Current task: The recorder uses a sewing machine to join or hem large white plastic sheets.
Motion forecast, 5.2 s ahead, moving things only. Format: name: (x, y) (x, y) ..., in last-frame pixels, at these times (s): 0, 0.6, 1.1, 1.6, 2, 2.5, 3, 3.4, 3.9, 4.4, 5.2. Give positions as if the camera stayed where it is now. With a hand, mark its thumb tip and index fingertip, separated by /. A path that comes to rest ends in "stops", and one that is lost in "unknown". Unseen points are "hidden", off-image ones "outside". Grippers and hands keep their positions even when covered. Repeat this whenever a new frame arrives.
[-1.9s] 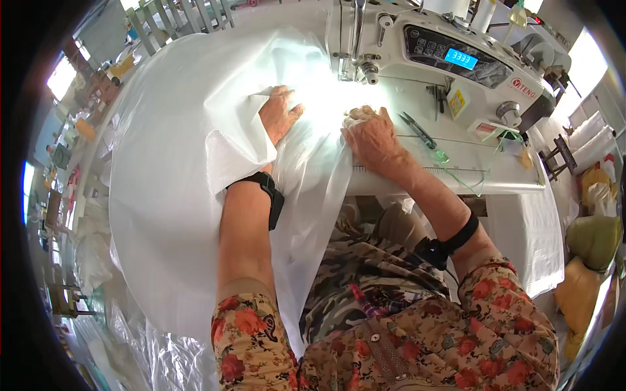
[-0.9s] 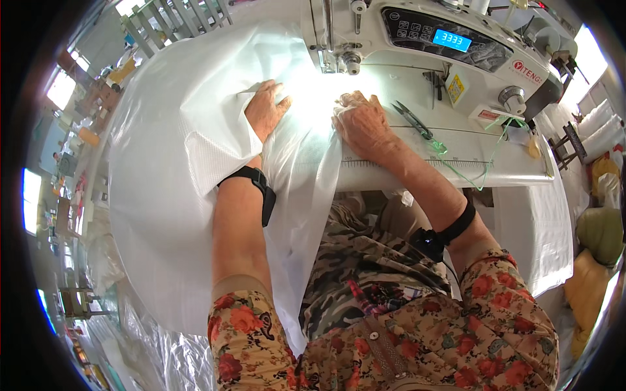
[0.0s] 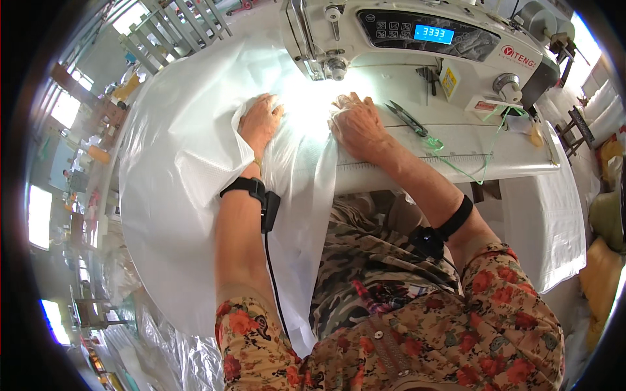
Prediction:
large white plastic sheet: (215, 161) (244, 176) (234, 182) (217, 209) (225, 208) (254, 229) (254, 210) (249, 209) (252, 220) (262, 227) (253, 247)
left hand: (283, 108)/(272, 95) (105, 136)/(107, 117) (168, 210)/(173, 201) (161, 273)/(149, 265) (316, 280)/(317, 264) (230, 260)/(211, 255) (224, 236)/(217, 230) (162, 190)/(163, 178) (214, 250)/(212, 240) (188, 277)/(191, 280) (184, 289)/(162, 271)
right hand: (331, 122)/(334, 114) (341, 120)/(345, 113) (331, 122)/(336, 114) (328, 137)/(329, 125) (330, 259)/(325, 254) (406, 263)/(401, 255) (319, 163)/(308, 153) (295, 143)/(294, 147) (313, 317)/(299, 317) (391, 302)/(395, 307) (370, 248)/(375, 231)

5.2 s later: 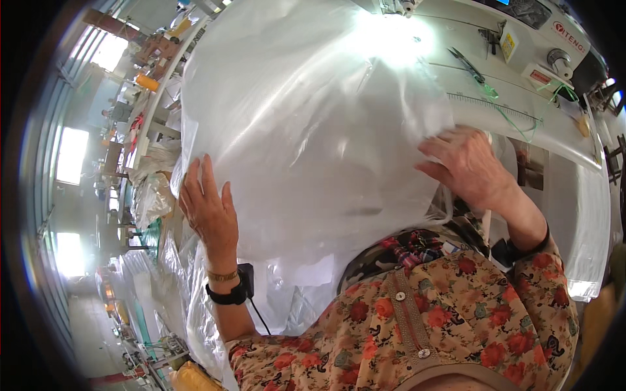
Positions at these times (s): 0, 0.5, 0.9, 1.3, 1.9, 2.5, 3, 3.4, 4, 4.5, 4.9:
large white plastic sheet: (308, 142) (291, 131) (309, 127) (311, 122) (307, 103) (299, 98) (311, 117) (312, 115) (315, 112) (315, 109) (320, 107)
left hand: (220, 183)/(204, 157) (142, 143)/(139, 123) (96, 157)/(109, 131) (270, 255)/(277, 241) (349, 146)/(344, 133) (399, 125)/(396, 128) (409, 155)/(403, 154) (415, 153)/(407, 153) (409, 142)/(405, 139) (401, 146)/(406, 147) (390, 126)/(396, 143)
right hand: (422, 172)/(430, 156) (368, 139)/(354, 113) (361, 102)/(318, 123) (337, 169)/(343, 193) (341, 202)/(345, 194) (373, 179)/(370, 167) (451, 153)/(452, 159) (448, 153)/(451, 156) (429, 148)/(438, 146) (411, 155)/(416, 147) (395, 165)/(404, 157)

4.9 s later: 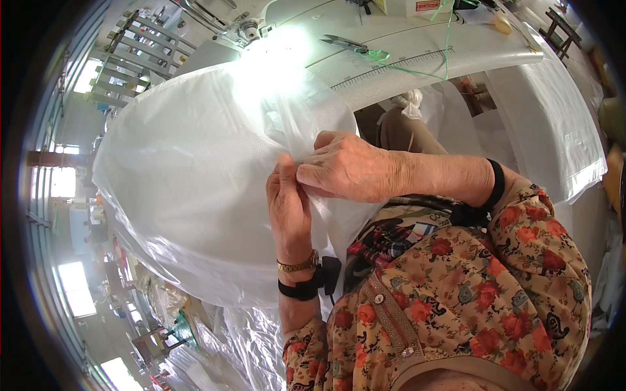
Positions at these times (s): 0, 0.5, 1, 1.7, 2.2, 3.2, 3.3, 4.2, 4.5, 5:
large white plastic sheet: (220, 181) (222, 173) (220, 178) (205, 183) (201, 180) (199, 172) (191, 178) (208, 182) stops
left hand: (289, 157)/(302, 168) (278, 158)/(283, 160) (293, 162)/(298, 165) (296, 162)/(300, 169) (289, 161)/(286, 175) (282, 188)/(284, 185) (285, 184)/(286, 184) (301, 165)/(301, 167) stops
right hand: (313, 189)/(316, 178) (325, 255)/(317, 253) (367, 178)/(367, 171) (331, 217)/(327, 208) (315, 215)/(308, 203) (299, 180)/(299, 177) (286, 122)/(299, 127) (278, 61)/(286, 65) (284, 59)/(287, 63) (284, 62)/(292, 65)

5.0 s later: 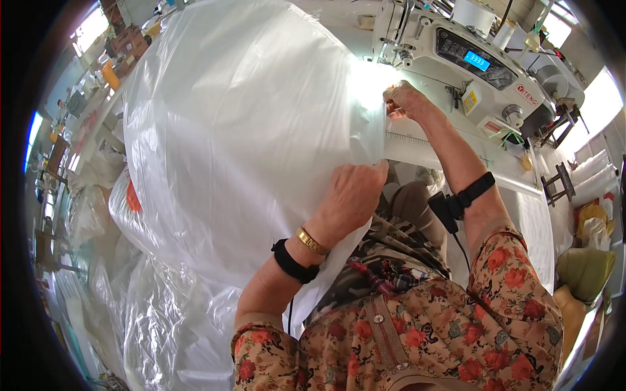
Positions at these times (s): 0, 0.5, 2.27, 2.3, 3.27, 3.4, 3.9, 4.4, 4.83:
left hand: (372, 177)/(372, 177) (372, 180)/(376, 176) (377, 185)/(379, 185) (377, 184)/(378, 184) (381, 183)/(385, 182) (381, 182)/(384, 181) (384, 183)/(386, 181) (379, 187)/(382, 185) (382, 187)/(382, 187)

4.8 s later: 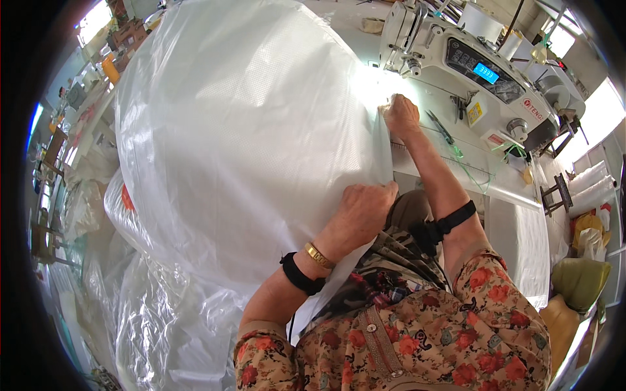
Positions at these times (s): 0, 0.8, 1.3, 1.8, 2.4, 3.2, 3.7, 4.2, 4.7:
large white plastic sheet: (252, 142) (245, 137) (246, 137) (249, 135) (258, 148) (266, 154) (269, 154) (284, 166) (289, 169)
left hand: (382, 198)/(382, 198) (387, 206)/(393, 200) (392, 196)/(393, 194) (383, 190)/(384, 185) (378, 210)/(372, 208) (283, 234)/(288, 226) (278, 225)/(281, 218) (272, 228)/(279, 221) (311, 239)/(307, 239)
right hand: (384, 108)/(387, 110) (381, 111)/(377, 116) (383, 114)/(381, 118) (378, 111)/(375, 115) (401, 155)/(402, 156) (355, 223)/(359, 215) (339, 245)/(340, 232) (377, 284)/(376, 281) (391, 254)/(381, 240)

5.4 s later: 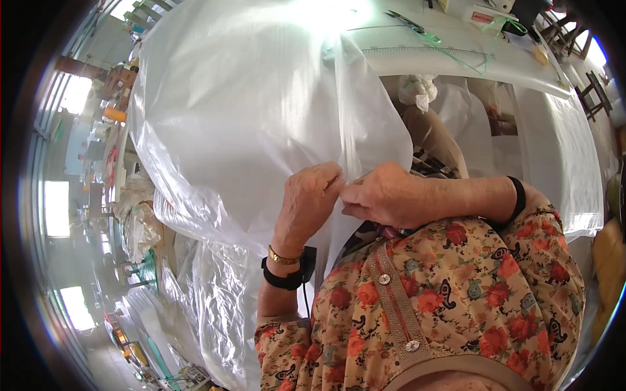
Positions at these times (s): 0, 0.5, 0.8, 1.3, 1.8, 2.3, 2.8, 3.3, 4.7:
large white plastic sheet: (264, 122) (265, 110) (263, 115) (260, 125) (247, 119) (247, 107) (249, 105) (242, 122) (244, 123)
left hand: (339, 178)/(332, 178) (347, 186)/(345, 195) (340, 179)/(340, 188) (338, 176)/(325, 186) (343, 181)/(349, 176) (320, 177)/(315, 184) (362, 189)/(355, 194) (365, 182)/(360, 190) (393, 188)/(391, 186)
right hand: (352, 215)/(360, 205) (358, 233)/(359, 225) (365, 210)/(354, 203) (401, 194)/(393, 186) (369, 225)/(366, 216) (354, 106)/(354, 101) (317, 149)/(308, 145) (346, 17)/(354, 17) (354, 31)/(362, 35)

